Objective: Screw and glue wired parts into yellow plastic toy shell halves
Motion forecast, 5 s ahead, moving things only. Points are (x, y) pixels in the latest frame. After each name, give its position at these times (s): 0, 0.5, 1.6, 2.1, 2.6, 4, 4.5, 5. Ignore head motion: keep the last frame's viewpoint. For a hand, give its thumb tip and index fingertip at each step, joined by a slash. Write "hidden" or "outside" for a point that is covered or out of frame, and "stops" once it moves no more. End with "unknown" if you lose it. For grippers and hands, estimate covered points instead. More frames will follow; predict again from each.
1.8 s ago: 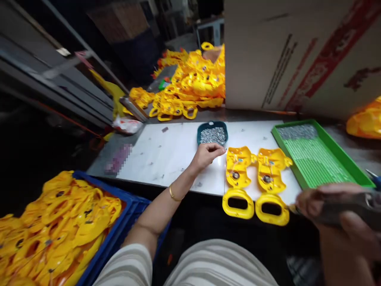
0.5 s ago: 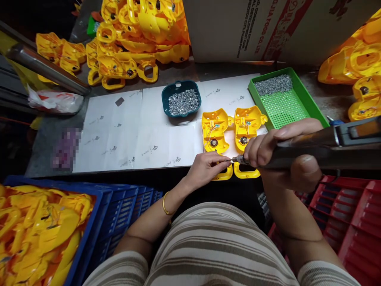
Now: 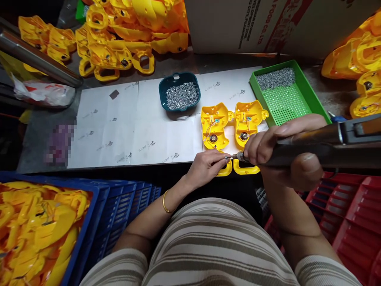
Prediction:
grey electric screwdriver: (324, 148) (312, 144) (285, 102) (303, 82) (306, 118) (301, 133) (299, 135) (290, 134)
left hand: (229, 161)/(233, 161) (228, 162)/(232, 163) (227, 157)/(209, 130) (228, 158)/(213, 131) (186, 101)/(187, 101) (222, 161)/(226, 155) stops
right hand: (304, 161)/(287, 141) (278, 160)/(264, 138) (230, 129)/(227, 121) (246, 121)/(238, 105) (283, 130)/(270, 115) (279, 150)/(266, 135) (282, 147)/(269, 137) (265, 148)/(257, 137)

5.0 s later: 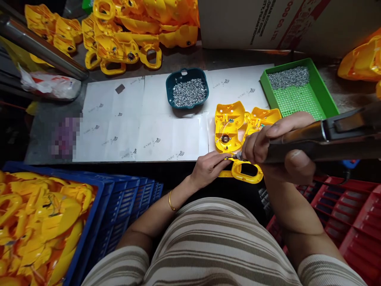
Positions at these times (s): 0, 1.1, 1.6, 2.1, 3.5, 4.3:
grey electric screwdriver: (321, 141) (305, 101) hidden hidden outside outside
blue hot glue gun: (350, 164) (350, 164) (350, 164) (350, 164) (350, 164) outside
yellow toy shell half: (228, 135) (224, 134) (223, 135) (223, 143) (221, 115) (216, 124)
yellow toy shell half: (255, 130) (255, 130) (255, 130) (255, 130) (240, 138) (222, 149)
left hand: (230, 163)/(233, 157) (228, 150)/(216, 129) (226, 148)/(218, 139) (225, 147)/(218, 142) (206, 152)/(220, 137) (199, 156)/(216, 146)
right hand: (288, 154)/(279, 141) (246, 131)/(243, 114) unknown

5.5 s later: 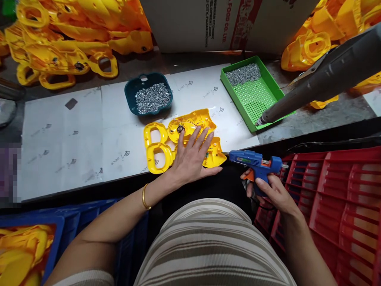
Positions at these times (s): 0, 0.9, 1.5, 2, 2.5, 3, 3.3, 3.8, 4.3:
blue hot glue gun: (259, 165) (258, 167) (258, 165) (262, 148) (239, 127) (236, 127) (235, 127) (234, 130) (250, 140)
left hand: (220, 168)/(213, 134) (221, 167)/(214, 133) (221, 167)/(213, 133) (212, 144)/(201, 117) (210, 132)/(196, 106) (210, 132)/(195, 107) (210, 131)/(195, 107) (209, 131)/(195, 108) (207, 129)/(192, 107)
right hand: (256, 178)/(244, 178) (251, 182)/(251, 196) (251, 181)/(253, 191) (258, 161)/(246, 162) (233, 138)/(228, 143) (230, 139)/(228, 146) (228, 140)/(229, 154) (227, 143)/(228, 151) (240, 156)/(236, 155)

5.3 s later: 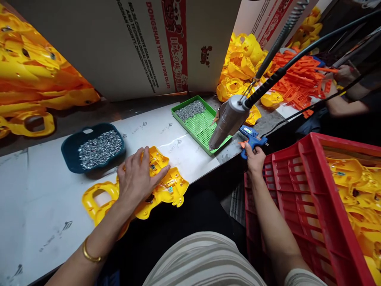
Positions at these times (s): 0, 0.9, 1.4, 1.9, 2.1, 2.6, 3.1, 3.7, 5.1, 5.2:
blue hot glue gun: (252, 140) (246, 144) stops
yellow toy shell half: (154, 197) (150, 200) (146, 203) (152, 201) (149, 203) (146, 205) (147, 207) (145, 208) (145, 214) (145, 214)
left hand: (165, 165)/(148, 148) (160, 201)/(138, 176) (160, 204)/(138, 183) (165, 201)/(149, 184) (163, 201)/(150, 184) (166, 195)/(163, 184) (172, 193)/(174, 191) (175, 189)/(177, 188) (177, 195)/(177, 197) (176, 195)/(177, 197)
right hand: (248, 143)/(246, 147) (211, 169)/(210, 167) (144, 197)/(149, 195) (168, 179)/(163, 177) (152, 192)/(153, 185) (172, 188)/(174, 186) (172, 190)/(169, 188) (179, 188)/(176, 189) (174, 193)/(175, 188) (174, 194)/(175, 189)

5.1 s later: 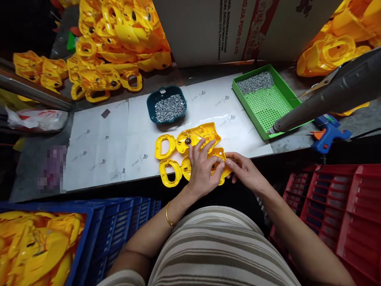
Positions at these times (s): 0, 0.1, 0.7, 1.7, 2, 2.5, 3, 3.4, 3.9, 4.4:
yellow toy shell half: (195, 168) (194, 169) (198, 172) (198, 164) stops
left hand: (222, 164)/(222, 166) (222, 164)/(222, 166) (228, 162)/(227, 150) (198, 161)/(188, 146) (195, 160)/(188, 146) (215, 128)/(216, 125) (218, 125)/(219, 126) (217, 127)/(218, 129) (218, 130)/(215, 134) (216, 129)/(216, 132)
right hand: (224, 160)/(220, 158) (223, 161)/(221, 158) (225, 160)/(221, 157) (188, 128)/(187, 132) (207, 114)/(207, 117) (221, 118)/(223, 120) (219, 119)/(220, 122) (218, 123)/(218, 124) (223, 124)/(219, 132) (216, 123)/(213, 131)

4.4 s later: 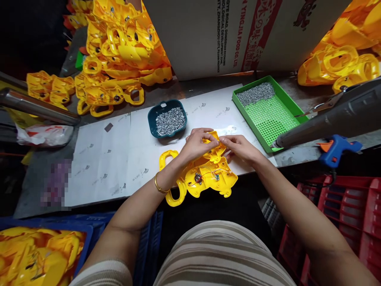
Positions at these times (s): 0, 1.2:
yellow toy shell half: (196, 153) (189, 174)
yellow toy shell half: (201, 179) (195, 191)
left hand: (217, 142)/(217, 146) (220, 181)/(218, 164)
right hand: (217, 138)/(215, 144) (212, 179)/(206, 164)

